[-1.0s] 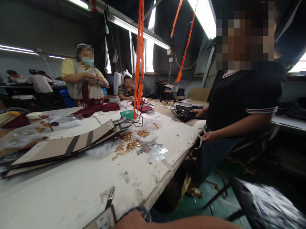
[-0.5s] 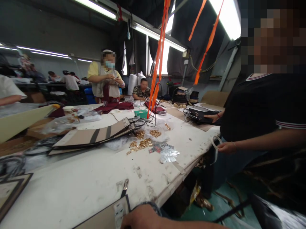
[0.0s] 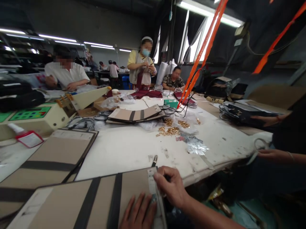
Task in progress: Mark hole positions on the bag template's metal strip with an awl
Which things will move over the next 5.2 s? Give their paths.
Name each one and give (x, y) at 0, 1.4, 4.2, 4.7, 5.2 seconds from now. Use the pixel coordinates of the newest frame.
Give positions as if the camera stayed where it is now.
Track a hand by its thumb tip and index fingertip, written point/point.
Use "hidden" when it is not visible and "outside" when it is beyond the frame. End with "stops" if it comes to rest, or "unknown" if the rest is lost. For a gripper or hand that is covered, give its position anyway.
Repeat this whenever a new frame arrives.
beige bag panel with black stripes and handles: hidden outside (127, 175) (127, 175) (95, 209)
awl with a pale handle: (163, 184) (149, 203) (198, 157) (177, 159) (175, 144)
right hand: (156, 172)/(164, 185) (146, 178)/(155, 195) (195, 138)/(193, 139) (165, 143)/(164, 146) (164, 129)/(169, 131)

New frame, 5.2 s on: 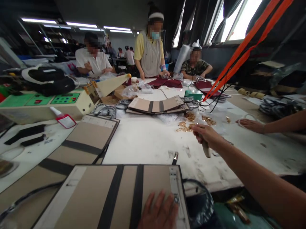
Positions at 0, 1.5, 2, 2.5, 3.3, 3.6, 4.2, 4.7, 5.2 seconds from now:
beige bag panel with black stripes and handles: (120, 196) hidden (121, 208) outside hidden outside (210, 221) (212, 227) (222, 217)
awl with a pale handle: (205, 146) hidden hidden hidden hidden hidden hidden hidden (180, 201)
left hand: (168, 221)/(178, 209) (140, 138)/(130, 134) (192, 219)/(188, 181) unknown

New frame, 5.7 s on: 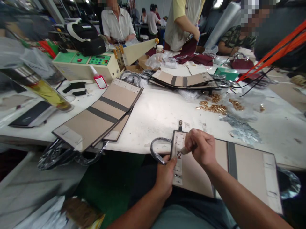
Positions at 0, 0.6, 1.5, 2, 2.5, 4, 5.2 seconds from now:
beige bag panel with black stripes and handles: (224, 168) (221, 167) (223, 171) (219, 162) (221, 157) (218, 161) (222, 169)
awl with a pale handle: (186, 149) (180, 149) (192, 141) (200, 144) (207, 146) (208, 151) hidden
right hand: (192, 132)/(194, 148) (180, 133)/(184, 150) (184, 141)/(185, 141) (185, 134)/(183, 134) (185, 133)/(184, 133) (185, 141)/(182, 139) unknown

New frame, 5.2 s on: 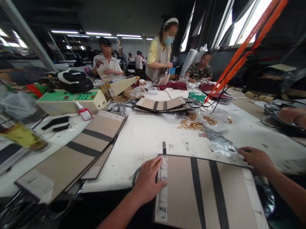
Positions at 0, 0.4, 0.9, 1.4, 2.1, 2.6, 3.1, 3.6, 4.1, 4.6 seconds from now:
beige bag panel with black stripes and handles: (208, 194) (207, 197) (205, 196) (207, 195) (208, 195) (205, 191) (202, 193) (200, 191) (203, 194) (201, 184)
awl with a pale handle: hidden (207, 174) hidden hidden (182, 157) (169, 154) (161, 158) (158, 160) (162, 158) (197, 151)
small silver metal plate: hidden (181, 157) (164, 160) (164, 160) (165, 161) (164, 160) (164, 161) (162, 163) (163, 162) (163, 160)
left hand: (162, 182)/(162, 161) (165, 183)/(162, 161) (166, 184)/(160, 159) (160, 162)/(158, 152) (163, 161)/(161, 163) (162, 162)/(160, 163) (162, 163)/(159, 164) (161, 163)/(159, 164) (161, 160)/(158, 163) (167, 159)/(157, 163)

